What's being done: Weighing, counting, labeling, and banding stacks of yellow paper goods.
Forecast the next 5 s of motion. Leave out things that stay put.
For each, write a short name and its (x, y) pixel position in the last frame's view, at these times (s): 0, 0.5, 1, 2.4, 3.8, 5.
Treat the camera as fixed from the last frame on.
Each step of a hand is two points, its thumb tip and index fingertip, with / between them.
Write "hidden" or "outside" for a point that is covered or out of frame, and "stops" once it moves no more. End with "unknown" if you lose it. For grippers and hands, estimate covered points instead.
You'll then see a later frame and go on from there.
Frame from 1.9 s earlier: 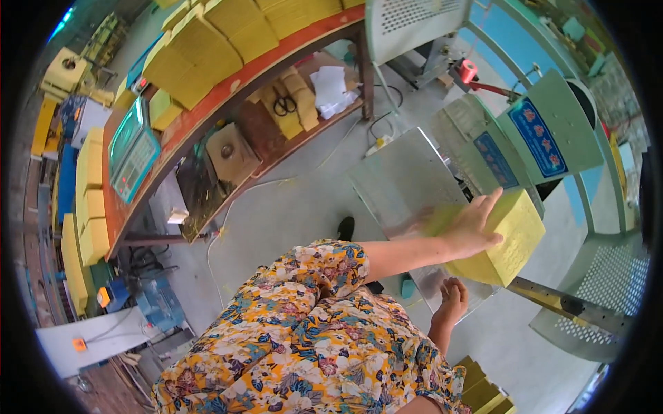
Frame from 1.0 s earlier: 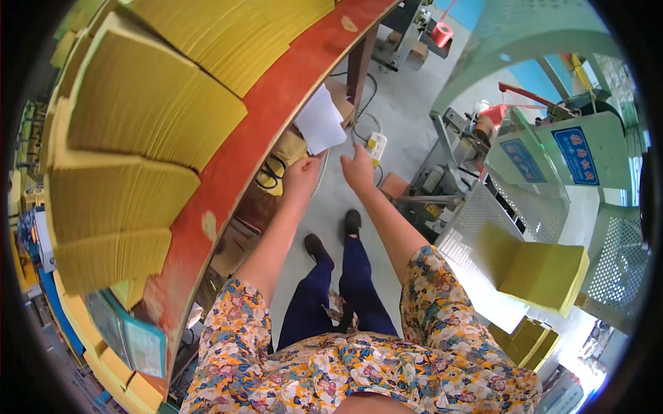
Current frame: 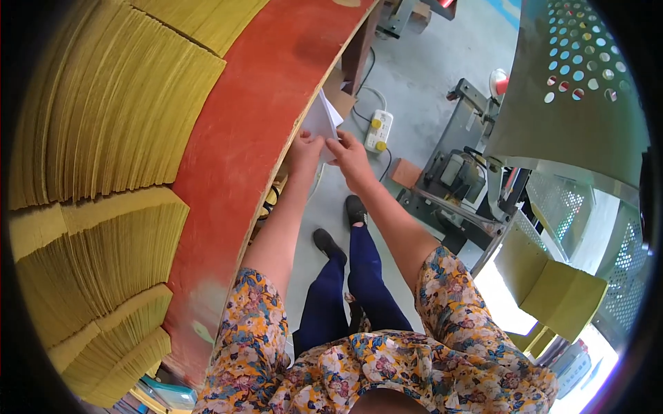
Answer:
bunch of white paper sheets: (322, 124) (339, 158) (280, 343) (88, 324) (85, 320) (84, 314)
left hand: (322, 135)/(310, 132) (313, 164)/(306, 147) (231, 304)/(240, 294) (92, 330)/(93, 327) (83, 325)/(76, 312) (85, 327)/(77, 311)
right hand: (330, 138)/(329, 131) (369, 187)/(366, 177) (345, 328)/(337, 318) (96, 327)/(90, 317) (86, 336)/(80, 330) (85, 331)/(79, 322)

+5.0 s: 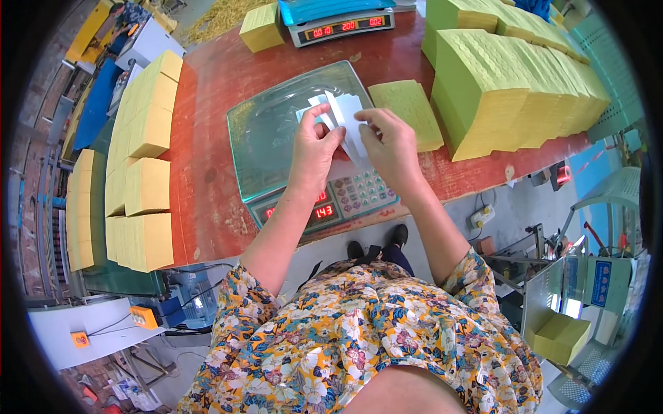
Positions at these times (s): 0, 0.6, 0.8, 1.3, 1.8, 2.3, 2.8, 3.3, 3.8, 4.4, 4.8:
bunch of white paper sheets: (331, 120) (329, 115) (330, 115) (329, 114) (329, 115) (320, 129) stops
white paper sheet: hidden hidden hidden hidden hidden (350, 137) (313, 141) (441, 204) (490, 330) (586, 337) (578, 327)
white paper sheet: hidden hidden hidden hidden hidden hidden (346, 120) (463, 156) (497, 341) (501, 397) (502, 386)
left hand: (343, 127)/(332, 110) (341, 122)/(334, 111) (343, 121)/(333, 111) (344, 119)/(331, 110) (342, 117)/(331, 111) (339, 125)/(341, 124) (305, 145)/(290, 116) (428, 199)/(437, 190) (496, 313)/(493, 314) (592, 328)/(593, 324) (586, 317)/(592, 309)
right hand: (363, 128)/(362, 117) (356, 121)/(352, 125) (356, 122)/(351, 126) (356, 122)/(352, 127) (354, 122)/(351, 129) (354, 120)/(359, 110) (372, 116)/(377, 122) (465, 186)/(466, 192) (488, 352)/(487, 350) (495, 406)/(496, 405) (496, 395)/(498, 393)

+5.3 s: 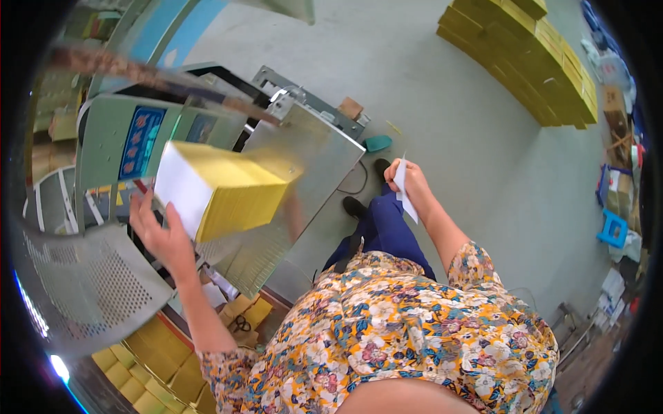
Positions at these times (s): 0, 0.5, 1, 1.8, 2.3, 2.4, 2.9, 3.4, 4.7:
stack of yellow paper: (226, 191) (226, 191) (226, 191) (220, 195) (235, 182) (229, 187) (229, 185) (226, 193) (213, 202)
white paper sheet: (182, 189) (190, 196) (190, 209) (195, 182) (206, 167) (205, 170) (194, 177) (191, 179) (186, 187)
white paper sheet: (404, 190) (359, 154) (351, 146) (426, 148) (237, 147) (231, 147) (224, 159) (228, 166) (282, 203)
left hand: (167, 207)/(149, 192) (195, 194)/(170, 179) (195, 203)/(173, 196) (181, 178)/(158, 165) (175, 184)/(165, 175) (176, 184)/(165, 175) (181, 182)/(167, 178) (182, 183)/(162, 175) (165, 197)/(140, 192)
right hand: (393, 171)/(393, 175) (355, 138)/(344, 127) (345, 129)/(333, 122) (398, 139)/(388, 141) (209, 137)/(205, 128) (203, 140)/(200, 128) (192, 147)/(185, 134) (197, 147)/(188, 139) (248, 177)/(234, 170)

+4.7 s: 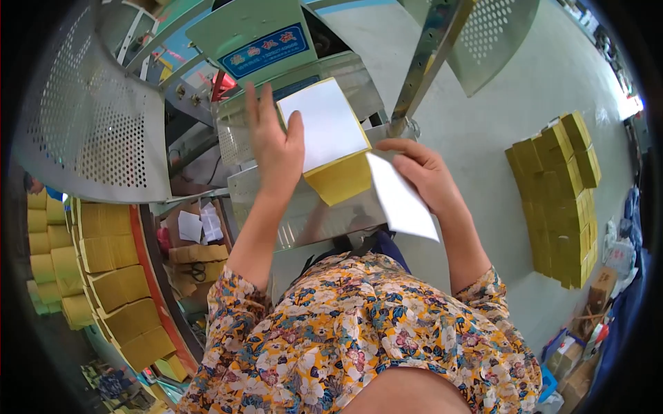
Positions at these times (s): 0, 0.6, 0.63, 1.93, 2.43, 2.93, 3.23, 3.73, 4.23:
stack of yellow paper: (331, 155) (334, 158) (333, 159) (315, 218) (317, 221) (312, 219) (315, 219) (319, 219) (308, 216)
white paper sheet: (322, 124) (329, 138) (328, 139) hidden hidden hidden hidden hidden hidden
white paper sheet: (401, 199) (388, 243) (391, 245) (379, 230) (377, 225) (374, 216) hidden hidden hidden
left hand: (295, 115)/(271, 88) (323, 111)/(312, 93) (322, 113)/(312, 95) (279, 212)/(269, 186) (270, 214)/(273, 197) (248, 201)/(269, 199) (252, 201)/(271, 199) (259, 199)/(272, 198) (248, 216)/(263, 212)
right hand: (392, 162)/(379, 148) (397, 231)/(390, 224) (398, 235)/(391, 227) (390, 227)/(381, 213) (374, 225)/(371, 209) (372, 222)/(369, 207) (375, 218)/(372, 204) (375, 220)/(368, 210) (354, 202)/(350, 193)

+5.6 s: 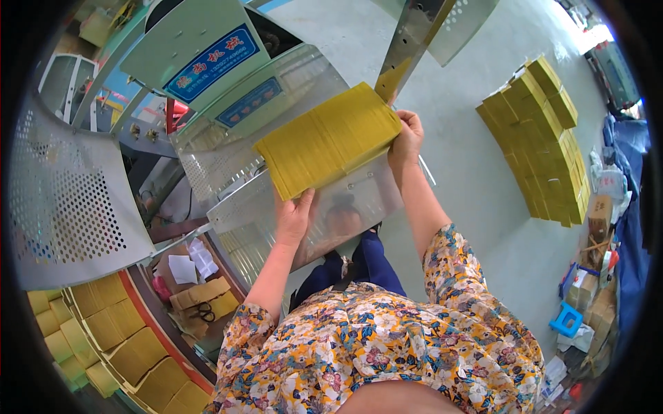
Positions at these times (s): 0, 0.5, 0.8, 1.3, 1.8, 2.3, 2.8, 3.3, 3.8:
stack of yellow paper: (328, 140) (289, 153) (312, 153) (326, 134) (328, 144) (326, 206) (327, 206) (329, 201) (318, 219)
left hand: (308, 190)/(302, 180) (311, 189)/(296, 170) (319, 185)/(277, 162) (309, 183)/(300, 170) (312, 185)/(279, 165) (286, 226)/(286, 223) (267, 231)/(287, 221) (268, 227)/(285, 216) (261, 256)/(271, 246)
right hand: (391, 119)/(395, 114) (325, 140)/(317, 89) (325, 143)/(316, 98) (428, 139)/(430, 118) (383, 145)/(376, 131) (356, 163)/(357, 160) (362, 164)/(363, 155) (366, 160)/(364, 155) (365, 168)/(354, 167)

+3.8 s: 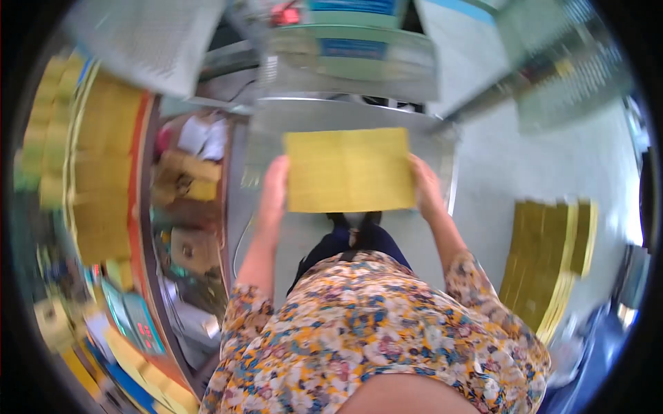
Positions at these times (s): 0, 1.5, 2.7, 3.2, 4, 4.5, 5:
stack of yellow paper: (349, 170) (390, 102) (389, 99) (388, 98) (356, 157) (341, 160) (472, 287)
white paper sheet: hidden hidden hidden (420, 104) (399, 133) (387, 151) hidden
left hand: (282, 162)/(295, 162) (341, 79)/(353, 83) (343, 89)/(354, 87) (336, 78)/(349, 78) (305, 156)/(305, 153) (299, 140)/(314, 144) (486, 247)/(485, 253)
right hand: (415, 163)/(406, 157) (443, 116)/(438, 106) (441, 105)/(434, 98) (439, 101)/(432, 83) (412, 168)/(410, 174) (394, 160)/(393, 151) (486, 307)/(485, 294)

